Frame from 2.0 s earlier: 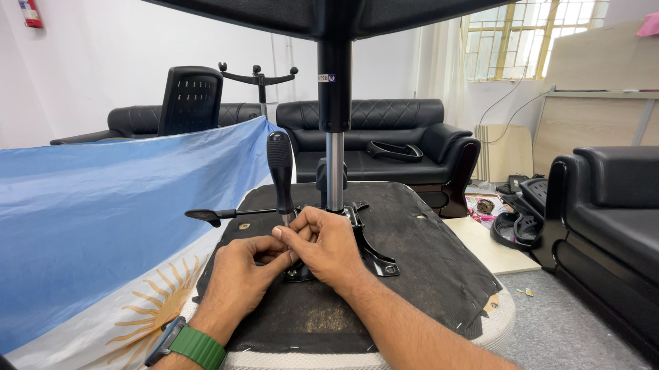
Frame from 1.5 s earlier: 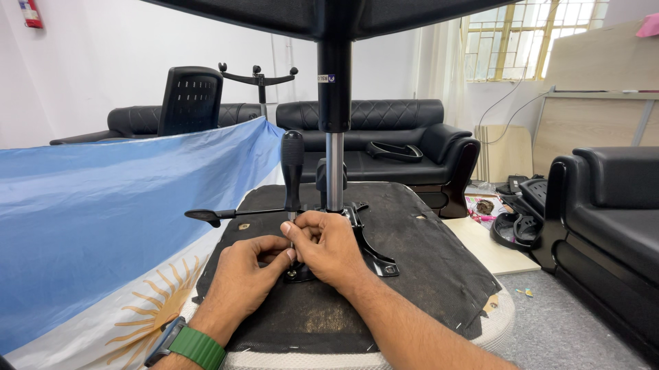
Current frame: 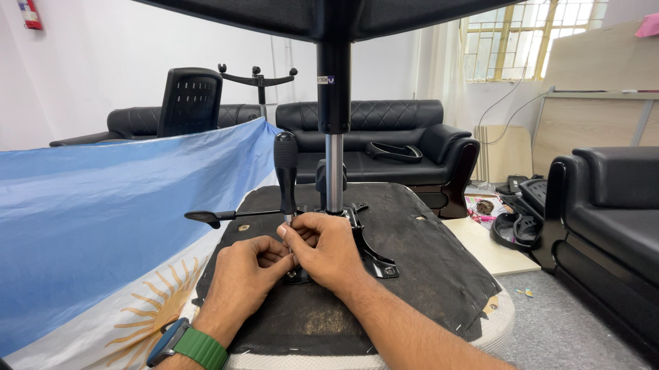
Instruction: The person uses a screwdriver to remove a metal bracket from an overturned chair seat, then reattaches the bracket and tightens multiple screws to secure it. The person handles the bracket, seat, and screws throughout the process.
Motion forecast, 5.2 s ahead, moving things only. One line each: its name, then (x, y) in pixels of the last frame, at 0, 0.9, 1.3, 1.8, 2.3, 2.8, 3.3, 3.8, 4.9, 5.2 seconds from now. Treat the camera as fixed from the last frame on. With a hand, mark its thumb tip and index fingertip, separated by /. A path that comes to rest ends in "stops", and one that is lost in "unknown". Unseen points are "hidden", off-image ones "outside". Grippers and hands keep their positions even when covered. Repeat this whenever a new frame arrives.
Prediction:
right hand: (283, 230)/(286, 235) (278, 236)/(290, 239) (279, 235)/(289, 241) (276, 236)/(290, 244) (281, 233)/(285, 242) (289, 193)/(283, 186) (274, 208)/(296, 201) (273, 204)/(285, 198) (278, 200)/(299, 189) (281, 199)/(287, 178)

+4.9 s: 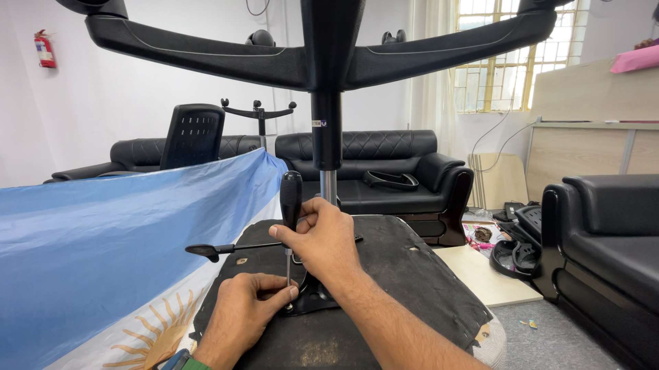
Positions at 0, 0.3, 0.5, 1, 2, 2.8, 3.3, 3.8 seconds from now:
right hand: (276, 230)/(295, 218) (278, 229)/(284, 208) (272, 233)/(288, 217) (272, 228)/(282, 220) (282, 232)/(285, 197) (267, 230)/(276, 219) (268, 237)/(277, 219) (265, 243)/(281, 229)

